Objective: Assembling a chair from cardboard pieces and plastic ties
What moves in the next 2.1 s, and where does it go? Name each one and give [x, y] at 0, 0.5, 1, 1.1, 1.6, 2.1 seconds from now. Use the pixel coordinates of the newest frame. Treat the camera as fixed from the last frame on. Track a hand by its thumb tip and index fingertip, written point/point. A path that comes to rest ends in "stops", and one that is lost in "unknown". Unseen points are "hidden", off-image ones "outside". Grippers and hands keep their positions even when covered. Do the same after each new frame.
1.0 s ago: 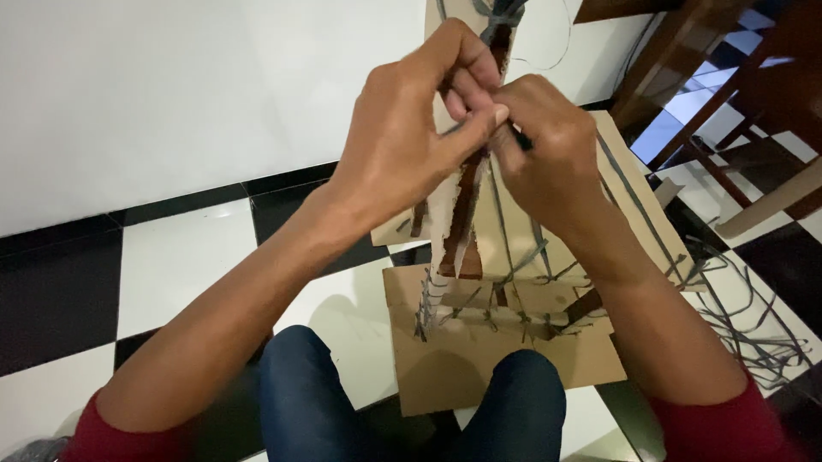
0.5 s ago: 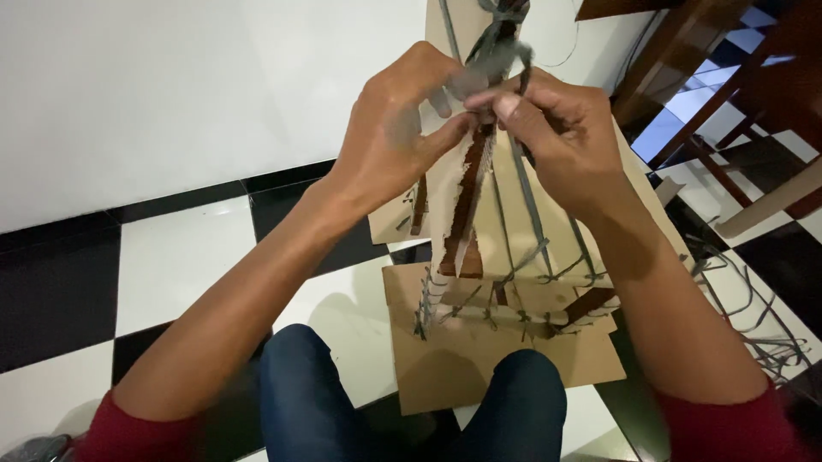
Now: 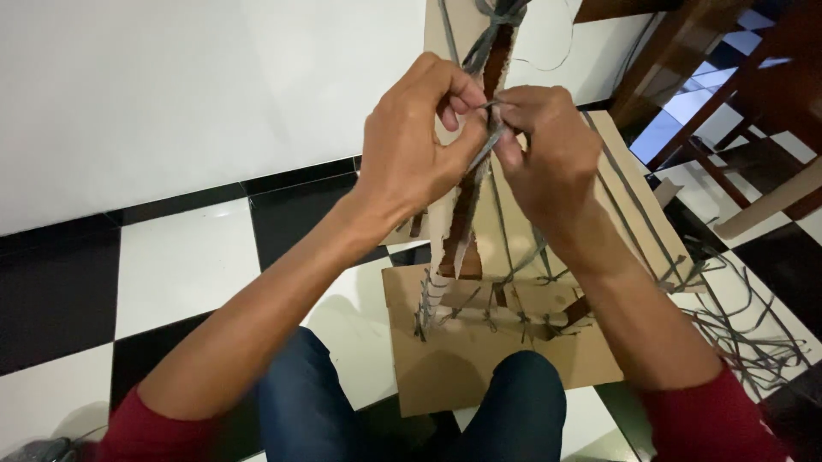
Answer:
grey plastic tie: [492, 126] [491, 110] [507, 106] [509, 105] [497, 118] [497, 118]
left hand: [476, 117]/[473, 109] [478, 108]/[482, 113] [441, 81]/[447, 86] [437, 79]/[442, 86] [389, 145]/[380, 115] [292, 360]/[279, 342]
right hand: [500, 115]/[510, 110] [496, 120]/[511, 126] [534, 121]/[538, 128] [537, 122]/[538, 126] [539, 246]/[541, 239] outside/[590, 459]

